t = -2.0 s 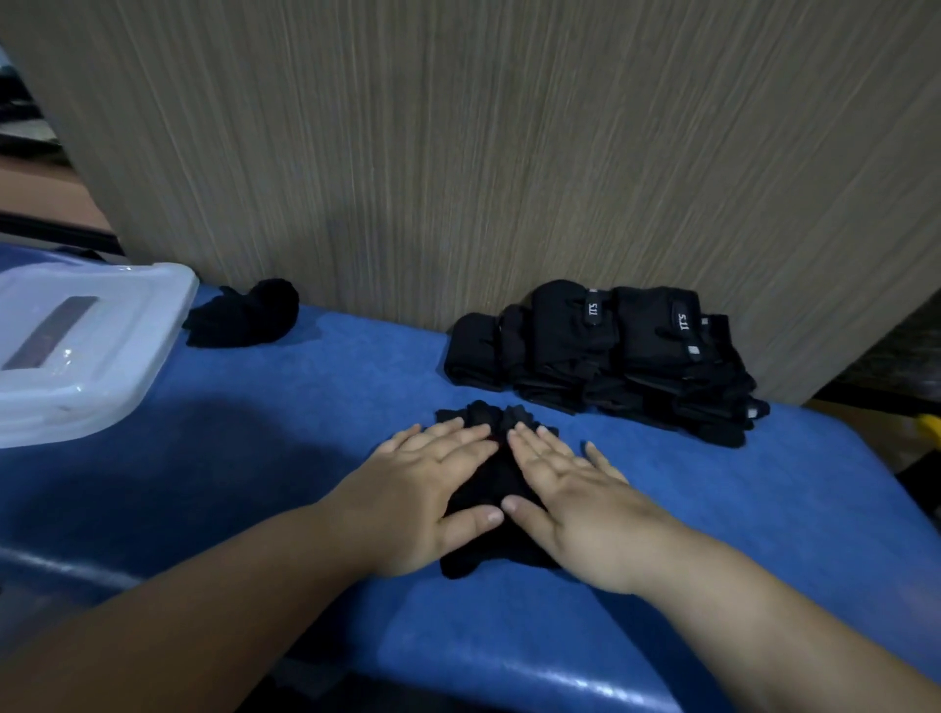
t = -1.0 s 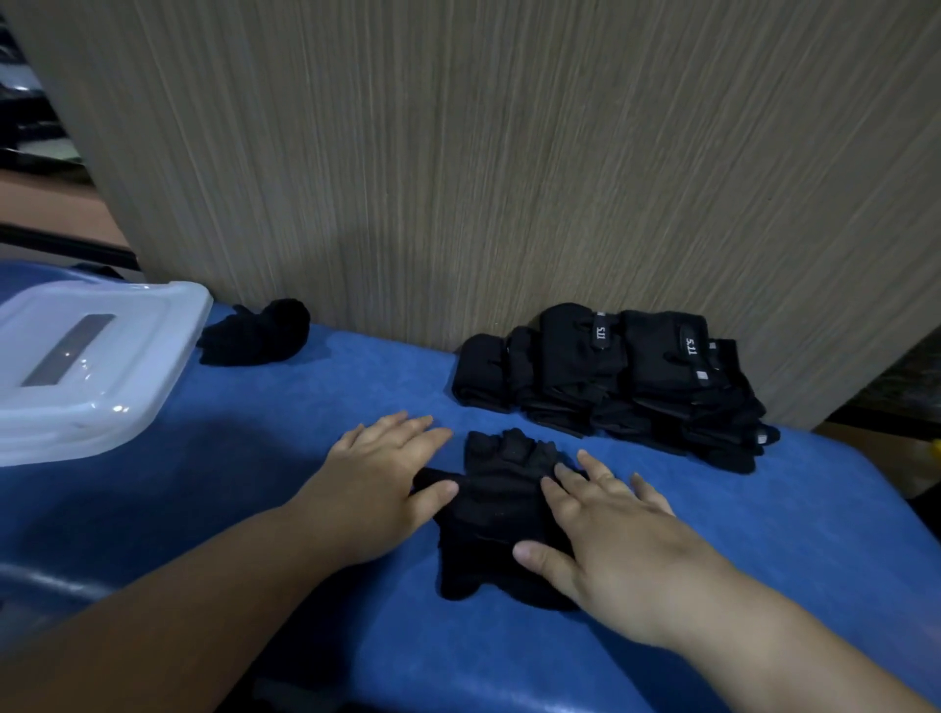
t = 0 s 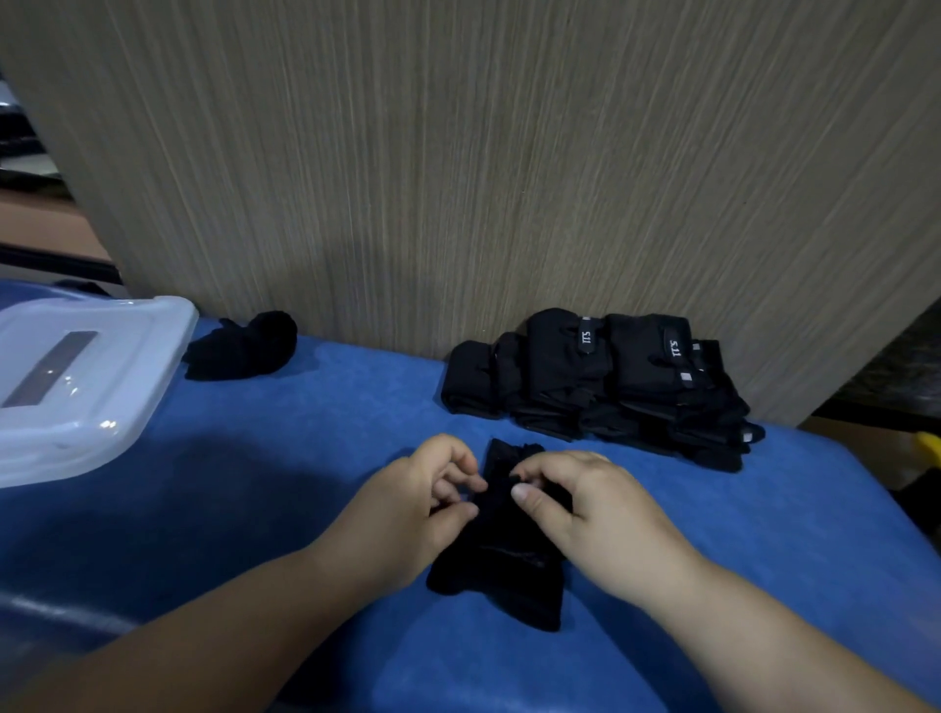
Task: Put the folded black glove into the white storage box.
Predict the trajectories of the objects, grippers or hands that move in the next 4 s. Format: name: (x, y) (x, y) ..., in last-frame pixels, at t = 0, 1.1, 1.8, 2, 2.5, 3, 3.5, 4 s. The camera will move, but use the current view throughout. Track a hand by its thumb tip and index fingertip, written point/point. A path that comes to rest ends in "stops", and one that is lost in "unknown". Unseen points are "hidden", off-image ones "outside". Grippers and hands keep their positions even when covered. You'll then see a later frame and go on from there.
left hand: (472, 505)/(478, 481) (491, 528)/(514, 509) (504, 543)/(520, 473) (507, 547)/(524, 480) (504, 550)/(518, 479) (378, 440)/(376, 406) (225, 393)/(206, 382) (218, 389)/(202, 362)
right hand: (509, 487)/(504, 476) (509, 512)/(522, 487) (503, 541)/(519, 458) (511, 563)/(520, 462) (525, 531)/(518, 463) (462, 468)/(444, 421) (264, 353)/(275, 318) (244, 362)/(260, 339)

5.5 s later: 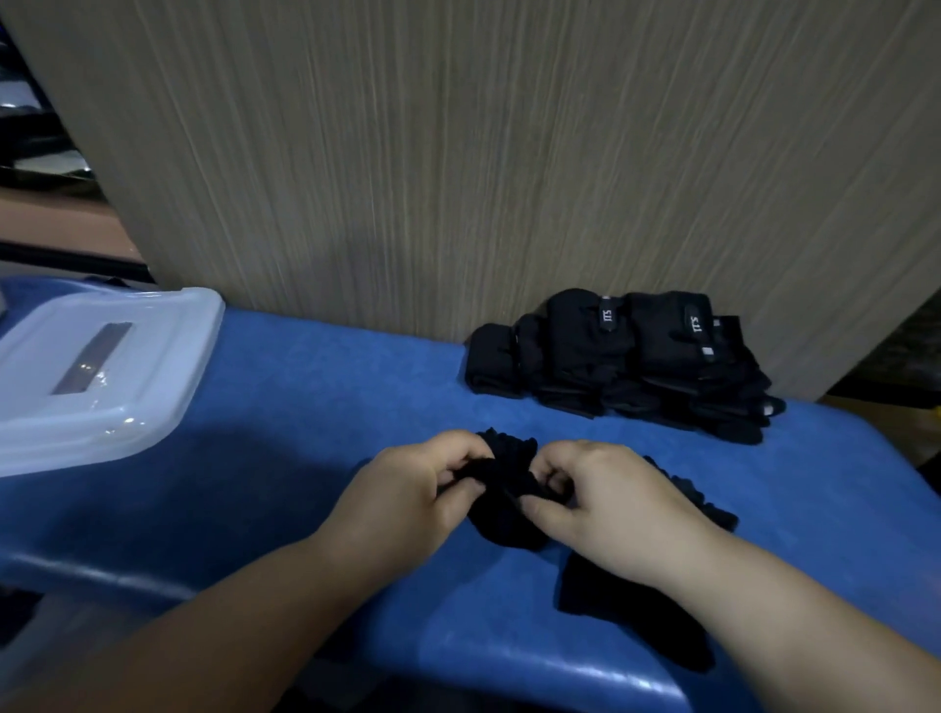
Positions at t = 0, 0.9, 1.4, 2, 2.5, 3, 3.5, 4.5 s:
black fingerless glove: (504, 490) (496, 486) (494, 490) (507, 486) (491, 474) (502, 455) (503, 463) (490, 456)
left hand: (478, 485)/(497, 461) (466, 487)/(489, 453) (467, 497)/(483, 472) (490, 488)/(458, 489) (466, 447)/(450, 438) (477, 482)/(455, 478) (501, 445)/(483, 469) (483, 428)/(497, 412)
right hand: (514, 496)/(527, 482) (492, 504)/(518, 488) (498, 507)/(514, 489) (511, 471)/(534, 470) (489, 513)/(506, 448) (549, 446)/(559, 437) (537, 459)/(533, 443) (515, 454)/(522, 389)

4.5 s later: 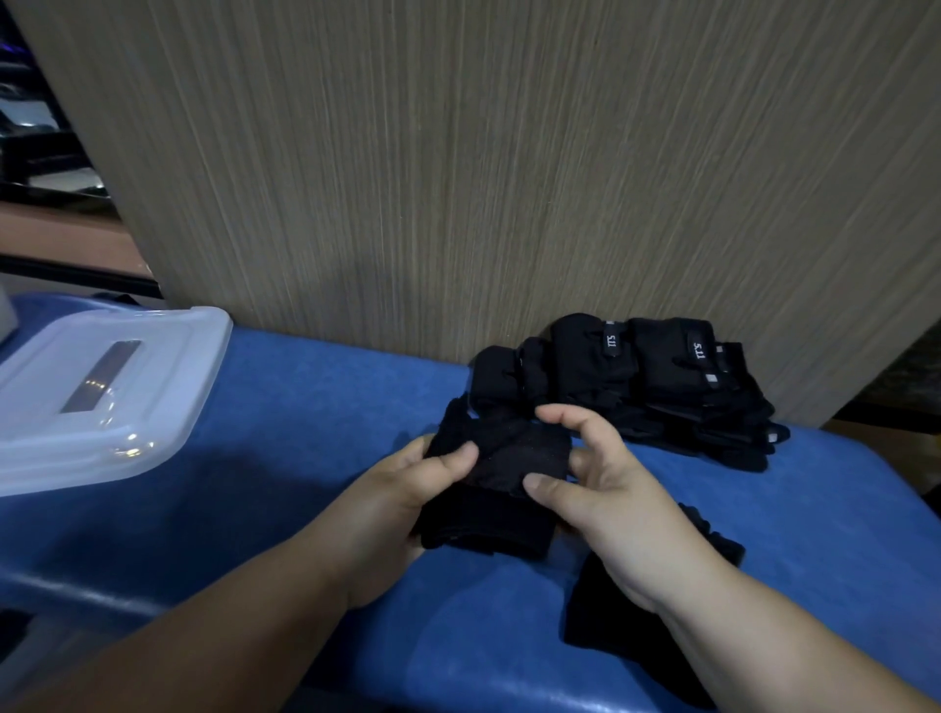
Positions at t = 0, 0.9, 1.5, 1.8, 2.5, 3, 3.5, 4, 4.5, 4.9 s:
black fingerless glove: (647, 606) (647, 606) (647, 606) (662, 585) (667, 567) (582, 536) (551, 534) (529, 522) (520, 525) (517, 524)
black fingerless glove: (496, 482) (493, 524) (521, 525) (526, 529) (533, 528) (502, 547) (500, 553) (493, 549) stops
left hand: (489, 454)/(503, 437) (482, 492)/(442, 493) (500, 539)/(517, 504) (506, 549)/(526, 504) (540, 564)/(550, 520) (523, 484)/(530, 510) (500, 472)/(475, 468) (485, 486)/(469, 459) (466, 475)/(453, 454) (465, 497)/(464, 466)
right hand: (520, 481)/(528, 415) (492, 537)/(488, 462) (566, 503)/(566, 440) (653, 531)/(673, 482) (641, 474)/(643, 481) (614, 405)/(572, 433) (553, 512)/(572, 488) (549, 495)/(563, 460) (536, 506)/(545, 489) (541, 511)/(546, 491)

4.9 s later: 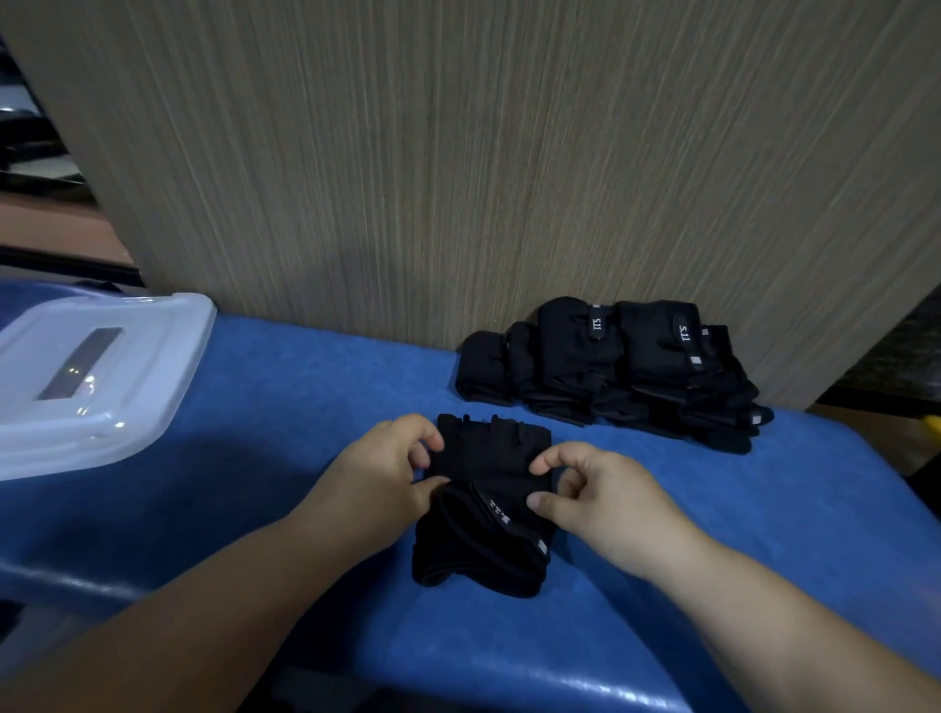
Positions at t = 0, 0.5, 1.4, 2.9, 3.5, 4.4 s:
black fingerless glove: (488, 500) (486, 504) (497, 463) (490, 503) (522, 474) (680, 259)
black fingerless glove: (473, 535) (474, 533) (496, 479) (485, 516) (506, 491) (648, 297)
left hand: (450, 480)/(448, 449) (415, 520)/(480, 478) (466, 447)/(459, 429) (462, 478)/(441, 425) (501, 456)/(468, 477) (647, 294)/(606, 272)
right hand: (525, 493)/(530, 473) (549, 563)/(509, 506) (517, 467)/(525, 436) (493, 492)/(504, 449) (511, 469)/(540, 416) (678, 303)/(683, 252)

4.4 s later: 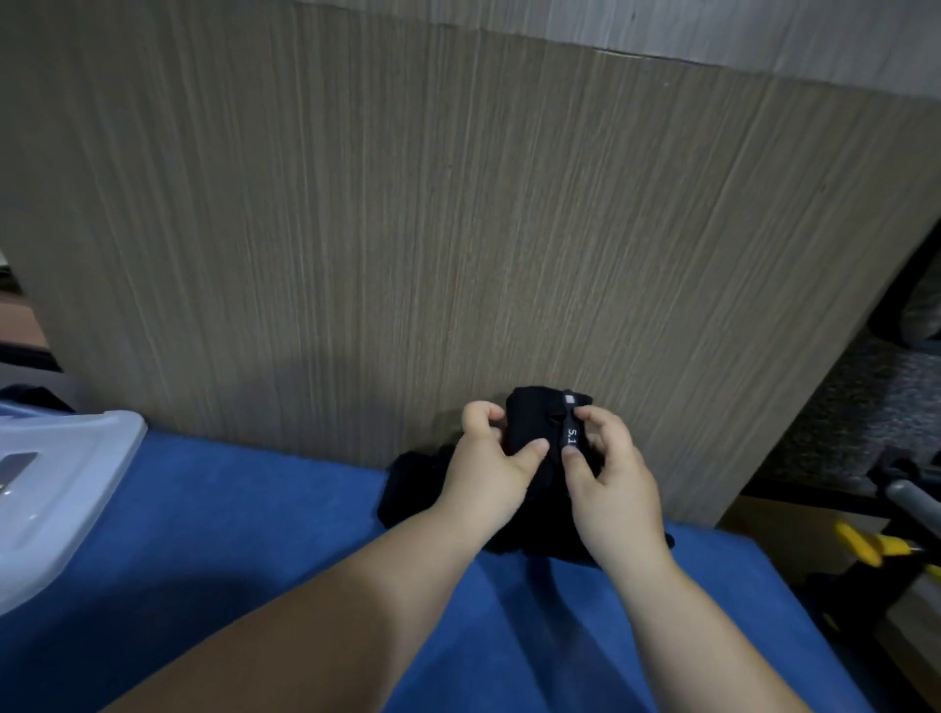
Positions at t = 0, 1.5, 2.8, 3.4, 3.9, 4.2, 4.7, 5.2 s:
black fingerless glove: (544, 429) (518, 438) hidden hidden hidden (528, 433) stops
black fingerless glove: (541, 441) (517, 449) hidden hidden hidden (525, 444) stops
white storage box: hidden hidden outside outside outside (29, 409) (168, 487) (158, 501)
left hand: (542, 437)/(507, 415) (509, 425)/(506, 396) outside outside outside outside outside/(13, 529) outside
right hand: (566, 448)/(564, 407) (532, 425)/(533, 400) outside outside (20, 321)/(126, 318) (303, 357)/(337, 325) (394, 469)/(408, 445) (364, 520)/(377, 488)

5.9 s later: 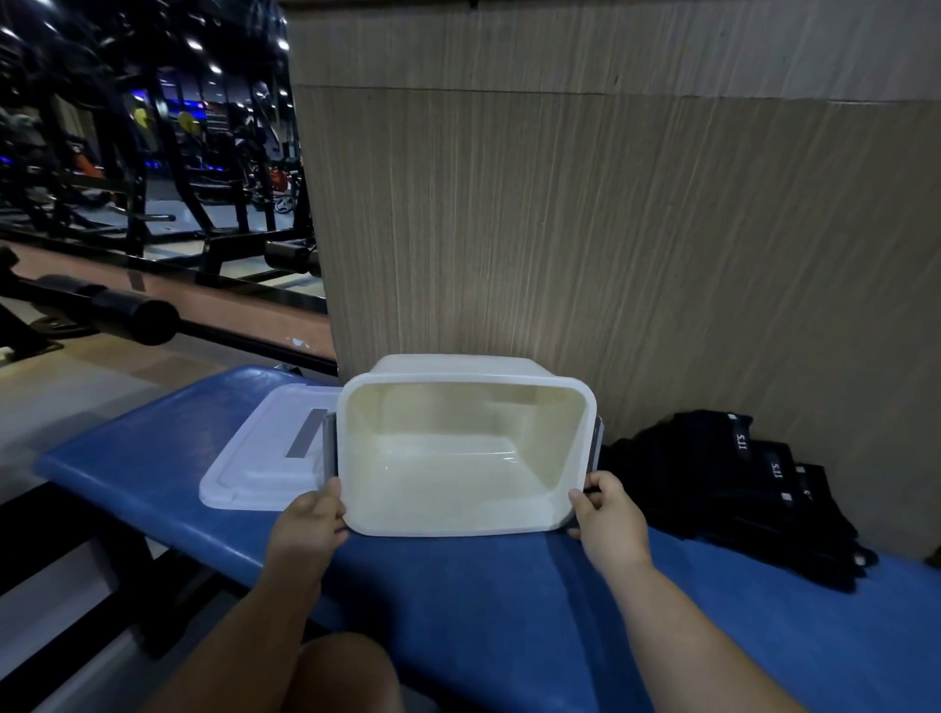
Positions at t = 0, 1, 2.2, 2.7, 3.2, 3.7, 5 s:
black fingerless glove: (712, 435) (712, 435) (705, 435) (712, 489) (592, 531) (494, 491) (451, 476)
black fingerless glove: (709, 445) (709, 445) (701, 444) (708, 498) (589, 542) (495, 502) (452, 482)
left hand: (335, 476)/(349, 503) (462, 477)/(445, 513) (727, 440)/(706, 449) (719, 485)/(723, 476) (593, 512)/(589, 494) (501, 486)/(467, 446) (430, 478)/(441, 446)
right hand: (575, 489)/(574, 489) (628, 486)/(628, 507) (754, 469)/(764, 461) (772, 438)/(772, 407) (622, 512)/(607, 510) (519, 477)/(515, 482) (452, 490)/(450, 456)

